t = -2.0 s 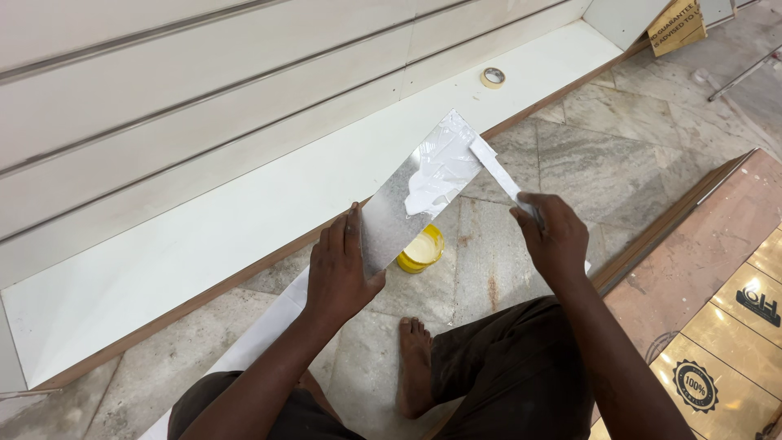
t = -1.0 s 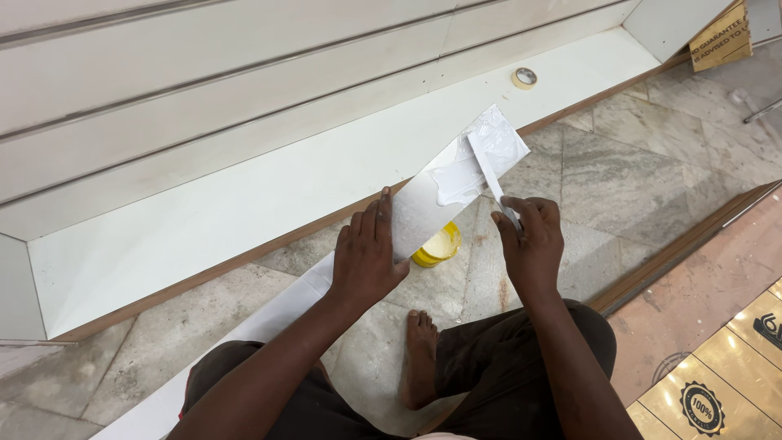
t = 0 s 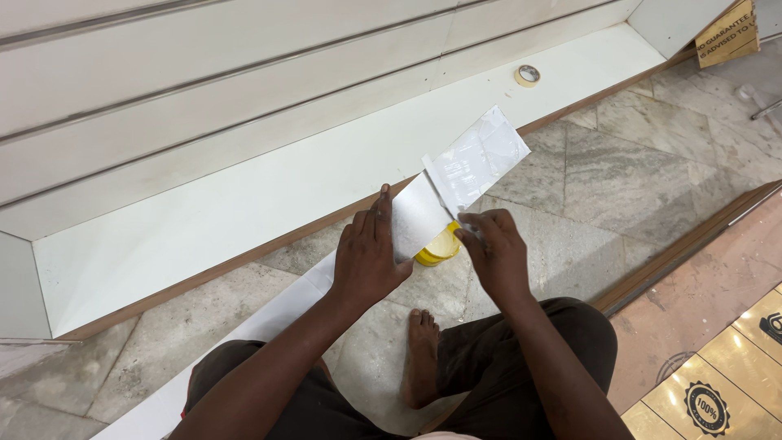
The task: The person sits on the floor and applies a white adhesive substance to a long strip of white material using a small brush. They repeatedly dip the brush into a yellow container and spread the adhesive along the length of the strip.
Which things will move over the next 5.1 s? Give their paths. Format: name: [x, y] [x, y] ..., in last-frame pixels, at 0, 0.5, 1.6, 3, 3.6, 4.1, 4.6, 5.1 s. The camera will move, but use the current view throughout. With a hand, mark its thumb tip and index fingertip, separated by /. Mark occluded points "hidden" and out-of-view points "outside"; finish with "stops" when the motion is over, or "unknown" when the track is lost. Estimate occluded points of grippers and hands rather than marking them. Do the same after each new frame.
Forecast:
long white laminate strip: [415, 214] [416, 215] [409, 205] stops
flat glue spreader stick: [455, 218] [503, 192] [503, 219] [496, 193] [472, 204] [506, 208] [509, 186] [516, 160]
left hand: [407, 265]/[381, 189] [407, 265]/[380, 188] [401, 253]/[370, 174] [412, 248]/[377, 169] [413, 247]/[377, 168] [407, 245]/[375, 167] [409, 247]/[379, 169] [413, 250]/[382, 172]
right hand: [458, 233]/[462, 219] [497, 209]/[505, 194] [501, 237]/[508, 223] [488, 205]/[495, 193] [473, 215]/[480, 205] [503, 220]/[511, 208] [500, 197]/[509, 186] [508, 172]/[515, 160]

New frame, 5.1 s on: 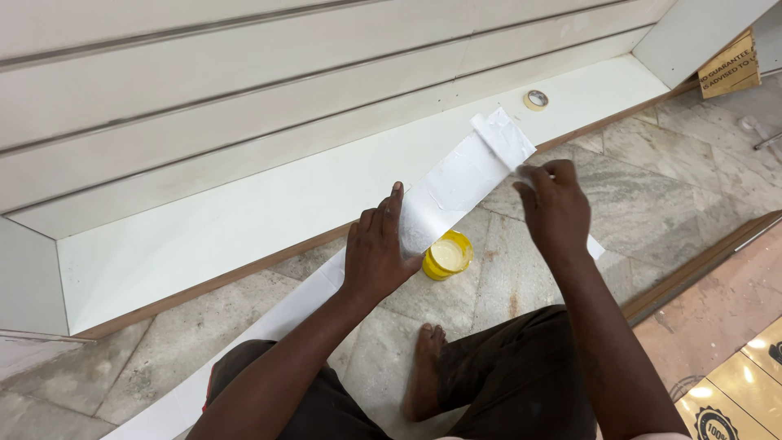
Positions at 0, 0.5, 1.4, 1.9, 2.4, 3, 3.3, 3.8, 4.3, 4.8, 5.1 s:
long white laminate strip: [424, 214] [426, 214] [424, 212] [422, 209] [420, 208] [410, 196] [424, 193] [404, 208] [406, 213] [400, 225] [393, 231]
flat glue spreader stick: [523, 174] [541, 160] [515, 187] [499, 205] [495, 202] [491, 246] [458, 240] [465, 227] [456, 222] [469, 222] [471, 218]
left hand: [422, 261]/[393, 185] [421, 260]/[392, 186] [417, 259]/[390, 185] [416, 256]/[388, 184] [415, 254]/[385, 182] [411, 241]/[372, 166] [433, 234]/[391, 156] [405, 254]/[361, 176] [390, 273]/[355, 211] [394, 269]/[361, 228] [346, 258]/[336, 258]
right hand: [515, 186]/[521, 174] [533, 176]/[541, 163] [512, 203]/[516, 189] [497, 224]/[502, 210] [486, 210]/[494, 197] [463, 241]/[468, 239] [435, 227]/[433, 232] [441, 208]/[441, 212] [450, 212]/[444, 212] [460, 201]/[452, 208] [465, 196]/[456, 203]

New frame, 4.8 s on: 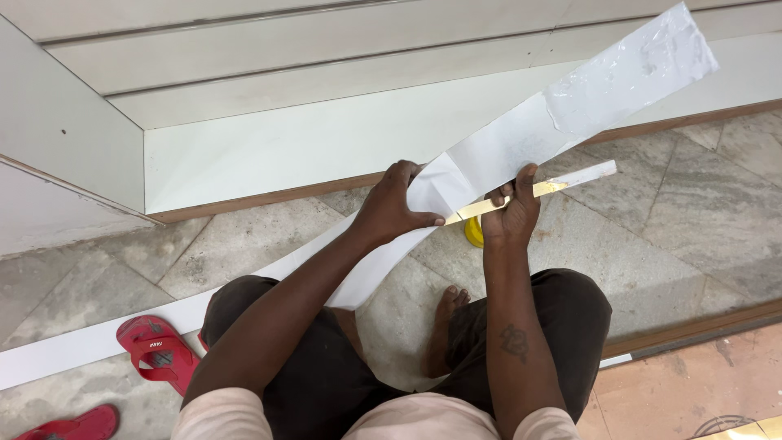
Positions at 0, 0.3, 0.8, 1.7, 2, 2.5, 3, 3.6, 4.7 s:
long white laminate strip: [458, 178] [449, 183] [422, 199] [448, 205] [462, 210] [460, 208] [455, 210] [459, 218] [466, 219]
flat glue spreader stick: [535, 191] [539, 188] [551, 186] [555, 241] [565, 234] [552, 242] [563, 255] [577, 220] [619, 207]
left hand: [440, 221]/[417, 172] [396, 200]/[386, 198] [381, 210]/[365, 179] [424, 215]/[429, 200] [436, 218]/[443, 204] [436, 217]/[442, 201] [437, 216]/[442, 199] [440, 226]/[448, 210] [435, 224]/[459, 202]
right hand: [532, 165]/[521, 172] [539, 162]/[527, 168] [557, 159]/[543, 166] [557, 247]/[562, 240] [528, 221]/[531, 222] [513, 222]/[516, 220] [568, 257]/[565, 258] [579, 227]/[577, 214] [616, 225]/[622, 215]

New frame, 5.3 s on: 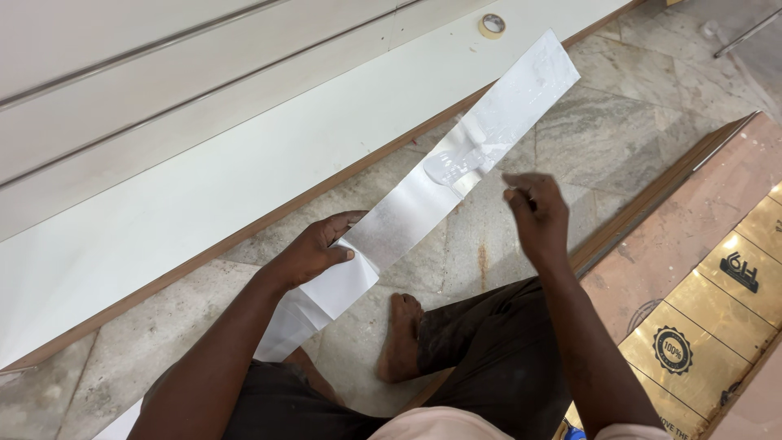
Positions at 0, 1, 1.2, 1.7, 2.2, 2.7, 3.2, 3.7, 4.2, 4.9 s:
flat glue spreader stick: [503, 175] [486, 184] [517, 155] [516, 208] [500, 173] [495, 190] [501, 200] [510, 181] [513, 173] [484, 187]
right hand: [506, 193]/[504, 181] [487, 203]/[485, 188] [515, 171]/[517, 155] [515, 224]/[515, 211] [509, 191]/[506, 177] [492, 202]/[490, 195] [501, 216]/[499, 200] [512, 197]/[510, 183] [515, 191]/[515, 177] [488, 199]/[484, 184]

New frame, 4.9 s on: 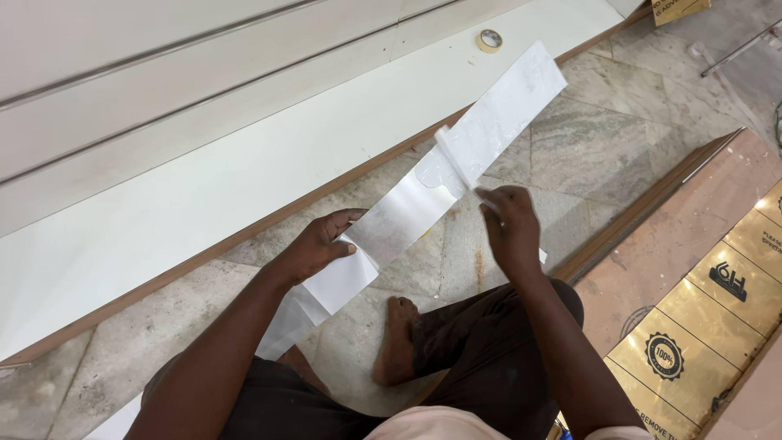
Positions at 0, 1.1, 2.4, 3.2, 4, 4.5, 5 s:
long white laminate strip: [381, 232] [381, 228] [382, 224] [371, 213] [372, 220] [367, 217] [359, 224]
flat glue spreader stick: [479, 193] [482, 199] [464, 204] [510, 212] [449, 214] [434, 238] [441, 264]
left hand: [354, 250]/[366, 211] [353, 245]/[367, 210] [354, 241]/[361, 205] [344, 232]/[355, 201] [345, 238]/[351, 215] [344, 232]/[348, 215] [345, 229]/[347, 216]
right hand: [483, 205]/[479, 191] [478, 215]/[480, 202] [459, 212]/[467, 200] [512, 222]/[507, 213] [420, 213]/[422, 209] [442, 239]/[441, 241] [439, 261]/[434, 262]

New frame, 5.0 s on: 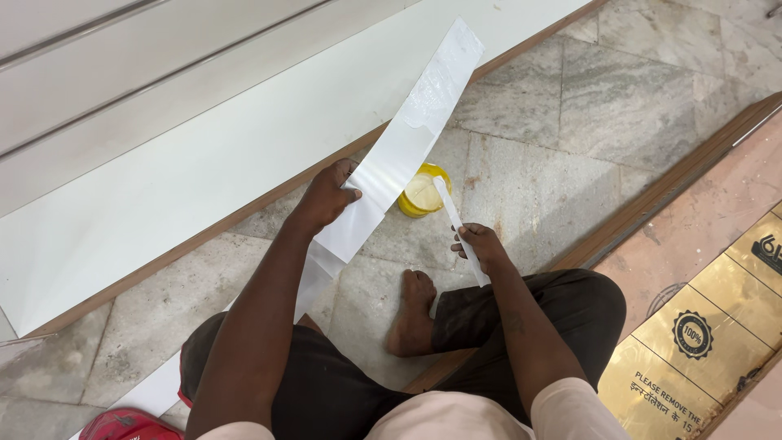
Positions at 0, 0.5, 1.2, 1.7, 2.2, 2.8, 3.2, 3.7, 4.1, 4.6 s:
flat glue spreader stick: [462, 232] [455, 233] [454, 239] [472, 205] [449, 192] [447, 216] [428, 219] [486, 167] [465, 176] [472, 158]
left hand: [361, 194]/[362, 181] [359, 193]/[361, 172] [361, 192]/[362, 174] [361, 190]/[361, 171] stops
right hand: [460, 229]/[455, 231] [451, 228]/[445, 228] [454, 229]/[445, 232] [474, 200]/[459, 200] [445, 195]/[453, 189] [446, 224]/[447, 222] [428, 213]/[428, 221] [487, 181]/[489, 162] [467, 191]/[464, 171] [468, 175]/[468, 159]

